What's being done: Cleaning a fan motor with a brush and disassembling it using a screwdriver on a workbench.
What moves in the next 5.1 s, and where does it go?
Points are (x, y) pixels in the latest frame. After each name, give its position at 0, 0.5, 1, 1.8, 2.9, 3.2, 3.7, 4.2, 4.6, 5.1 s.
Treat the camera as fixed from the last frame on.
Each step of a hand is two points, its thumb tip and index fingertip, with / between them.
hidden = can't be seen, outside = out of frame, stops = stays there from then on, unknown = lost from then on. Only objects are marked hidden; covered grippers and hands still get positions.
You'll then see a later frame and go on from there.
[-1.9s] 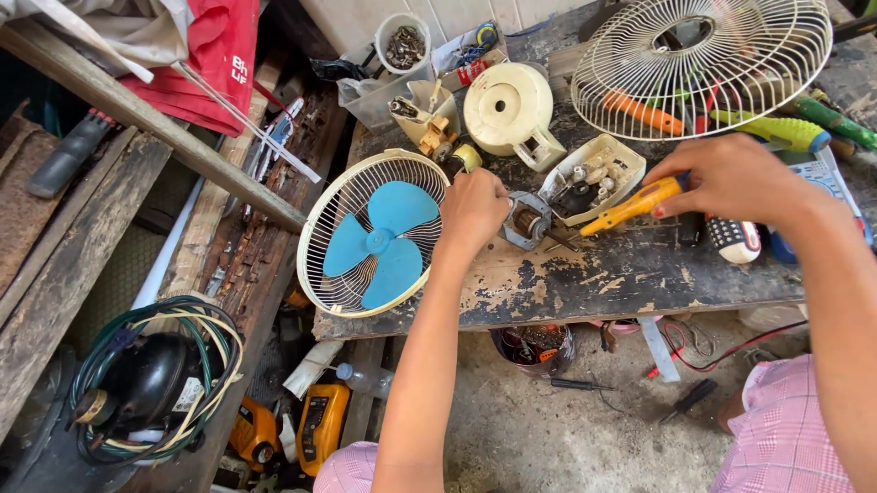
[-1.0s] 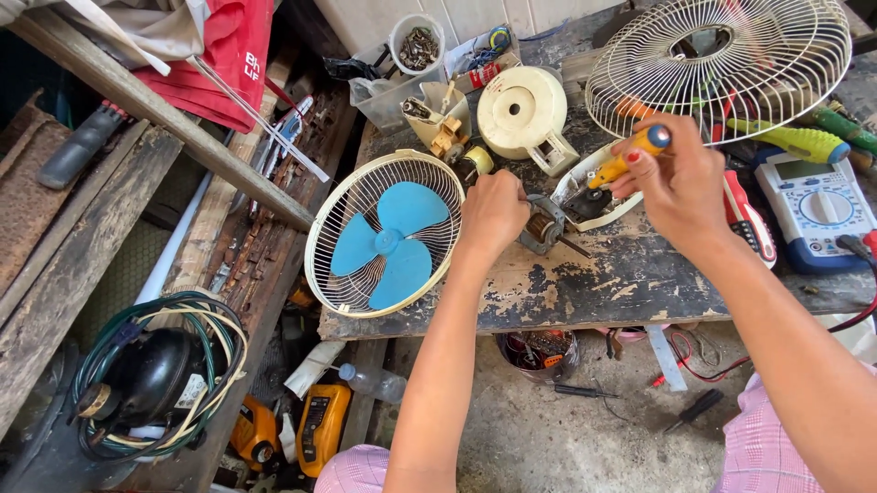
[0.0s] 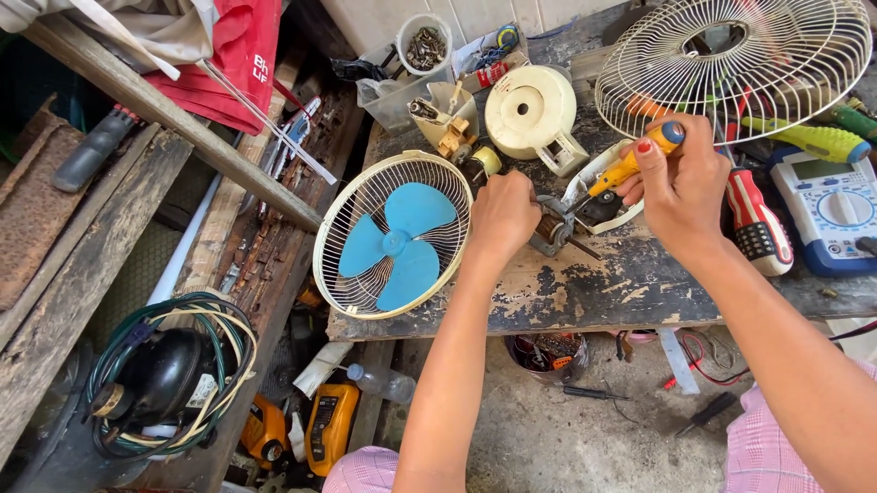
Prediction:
yellow screwdriver: (621, 170) (617, 174) (624, 182) (631, 222) (602, 206) (604, 209) stops
grey metal fan motor: (554, 226) (553, 227) (552, 226) (548, 220) (525, 207) stops
left hand: (518, 214)/(520, 208) (519, 213)/(521, 211) (516, 216)/(523, 216) (533, 211)/(535, 194) (516, 195)/(520, 176) stops
right hand: (638, 136)/(647, 135) (634, 143)/(644, 141) (652, 170)/(655, 150) (662, 237)/(651, 218) (628, 224)/(627, 208) (627, 208)/(623, 213) (624, 216)/(619, 222) (621, 222)/(614, 223) (619, 222)/(613, 218) (618, 220)/(611, 216)

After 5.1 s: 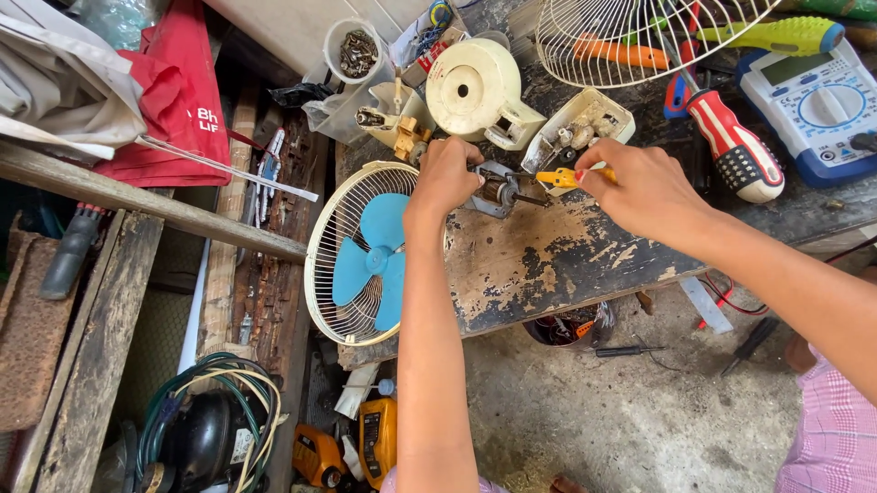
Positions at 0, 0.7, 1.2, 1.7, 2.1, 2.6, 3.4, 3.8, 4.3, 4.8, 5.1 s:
yellow screwdriver: (565, 178) (556, 191) (550, 199) (554, 204) (546, 206) (552, 202) (549, 205) (546, 203) (549, 203) stops
right hand: (585, 182)/(579, 178) (580, 187)/(574, 187) (569, 193)/(564, 192) (578, 193)/(577, 201) (565, 208)/(569, 205) (571, 200)/(572, 199) (569, 204)/(573, 201) (567, 202)/(570, 200) (567, 202)/(573, 199) (581, 195)/(582, 207) (573, 207)/(572, 202)

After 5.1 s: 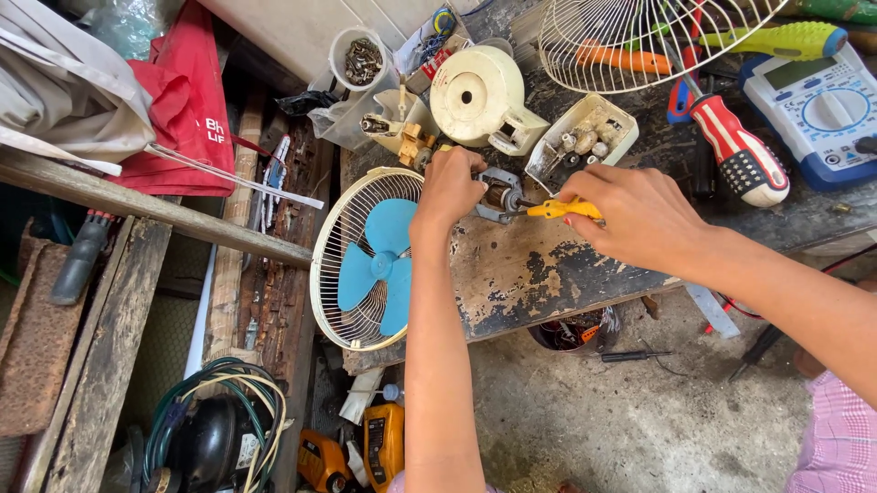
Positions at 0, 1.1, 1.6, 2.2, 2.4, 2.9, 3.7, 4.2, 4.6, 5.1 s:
yellow screwdriver: (554, 210) (555, 208) (581, 172) (621, 136) (628, 130) (639, 119) (558, 165) (545, 194) (547, 182) (567, 177)
left hand: (479, 187)/(482, 167) (474, 218)/(452, 197) (495, 222)/(465, 205) (502, 224)/(471, 208) (502, 224)/(471, 208) (499, 224)/(469, 209) (497, 223)/(470, 209) (497, 223)/(470, 209) (497, 223)/(469, 209) (413, 168)/(385, 144)
right hand: (573, 212)/(572, 206) (567, 213)/(569, 202) (598, 170)/(591, 169) (635, 127)/(650, 123) (642, 119)/(659, 120) (656, 106)/(668, 104) (581, 171)/(580, 164) (568, 196)/(567, 186) (570, 188)/(572, 180) (591, 177)/(588, 177)

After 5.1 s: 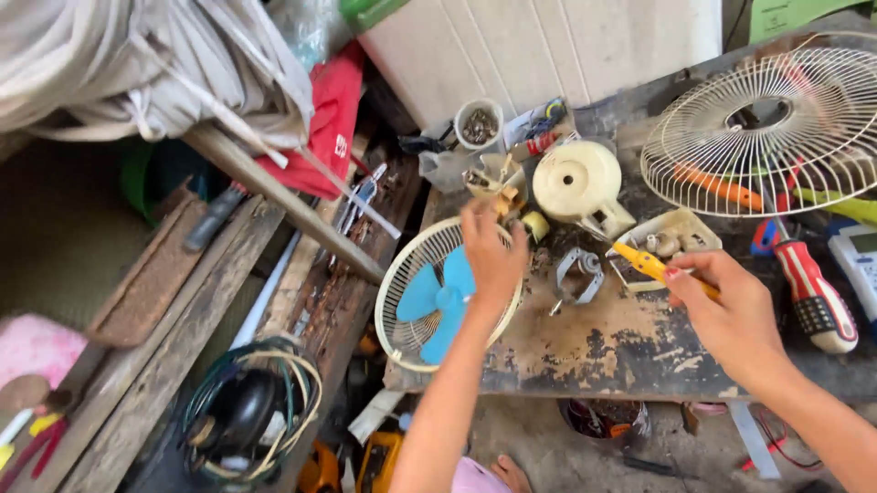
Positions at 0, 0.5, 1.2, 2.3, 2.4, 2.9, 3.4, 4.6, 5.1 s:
yellow screwdriver: (648, 264) (633, 266) (637, 310) (664, 225) (666, 224) (675, 232) (745, 188) (767, 191) (742, 192)
clear plastic cup of screws: (478, 125) (484, 113) (458, 92) (529, 212) (524, 213) (528, 210) (545, 138) (645, 186) (661, 210)
left hand: (514, 217)/(497, 191) (469, 124)/(457, 127) (438, 102)/(439, 96) (496, 215)/(500, 207) (492, 215)/(497, 207) (515, 188)/(505, 204) (508, 152)/(523, 138) (613, 175)/(623, 178) (627, 209)/(632, 181)
right hand: (672, 271)/(667, 270) (655, 281)/(653, 272) (662, 322)/(666, 303) (684, 238)/(689, 237) (688, 237)/(692, 237) (701, 244)/(705, 243) (763, 214)/(772, 216) (789, 214)/(795, 216) (743, 214)/(766, 214)

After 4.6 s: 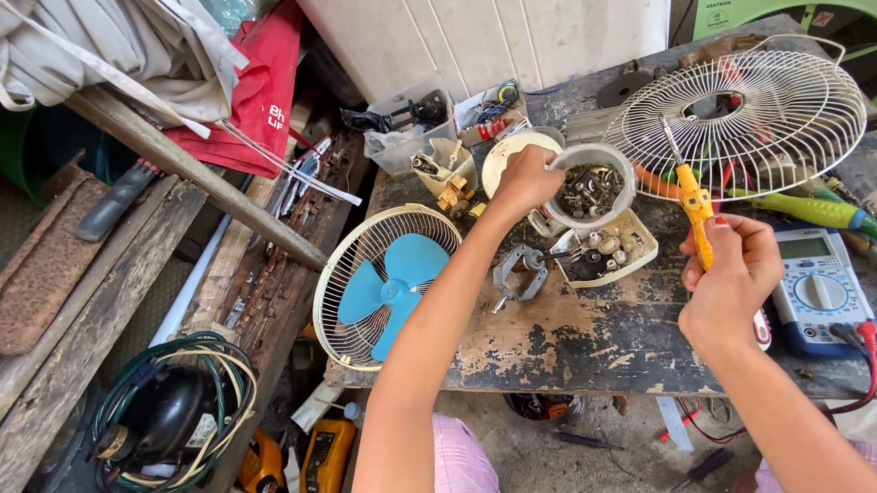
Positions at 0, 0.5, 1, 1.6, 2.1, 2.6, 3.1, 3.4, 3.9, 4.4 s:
yellow screwdriver: (695, 203) (674, 202) (680, 202) (678, 204) (680, 206) (682, 207) (680, 208) (679, 209) stops
clear plastic cup of screws: (586, 190) (601, 214) (608, 202) (616, 210) stops
left hand: (557, 178)/(566, 182) (570, 213)/(575, 185) (572, 198)/(585, 167) (578, 212)/(597, 196) (607, 205)/(595, 181) (594, 228)/(599, 229) (604, 226)/(612, 221) (596, 226)/(598, 212) (595, 233)/(590, 224) (589, 237)/(587, 234)
right hand: (713, 225)/(718, 228) (673, 223)/(693, 224) (684, 222)/(701, 224) (684, 225)/(697, 227) (687, 228)/(700, 227) (690, 231)/(703, 231) (688, 232)/(702, 230) stops

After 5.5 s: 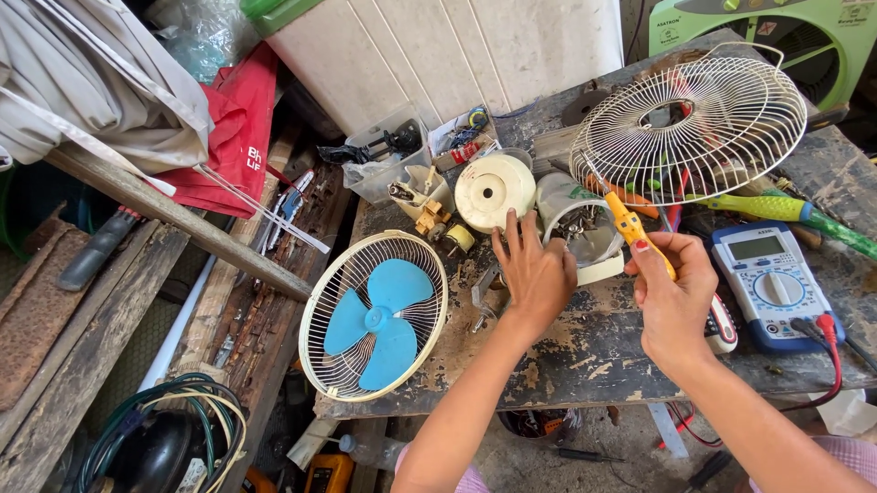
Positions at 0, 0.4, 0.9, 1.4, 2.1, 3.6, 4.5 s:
yellow screwdriver: (628, 225) (623, 226) (624, 224) (620, 225) (580, 260) (508, 287) (505, 279)
grey metal fan motor: (489, 290) (489, 290) (489, 290) (489, 290) (489, 290) (487, 308) (484, 310)
left hand: (565, 259)/(560, 269) (562, 226)/(560, 221) (570, 230)/(566, 235) (574, 231)/(565, 249) (535, 298)/(532, 299) (471, 317)/(473, 295) (472, 319)/(475, 293)
right hand: (637, 243)/(647, 242) (633, 246)/(644, 243) (635, 244)/(644, 242) (632, 245)/(640, 244) (553, 284)/(558, 276) (513, 296)/(516, 295) (505, 294)/(509, 268)

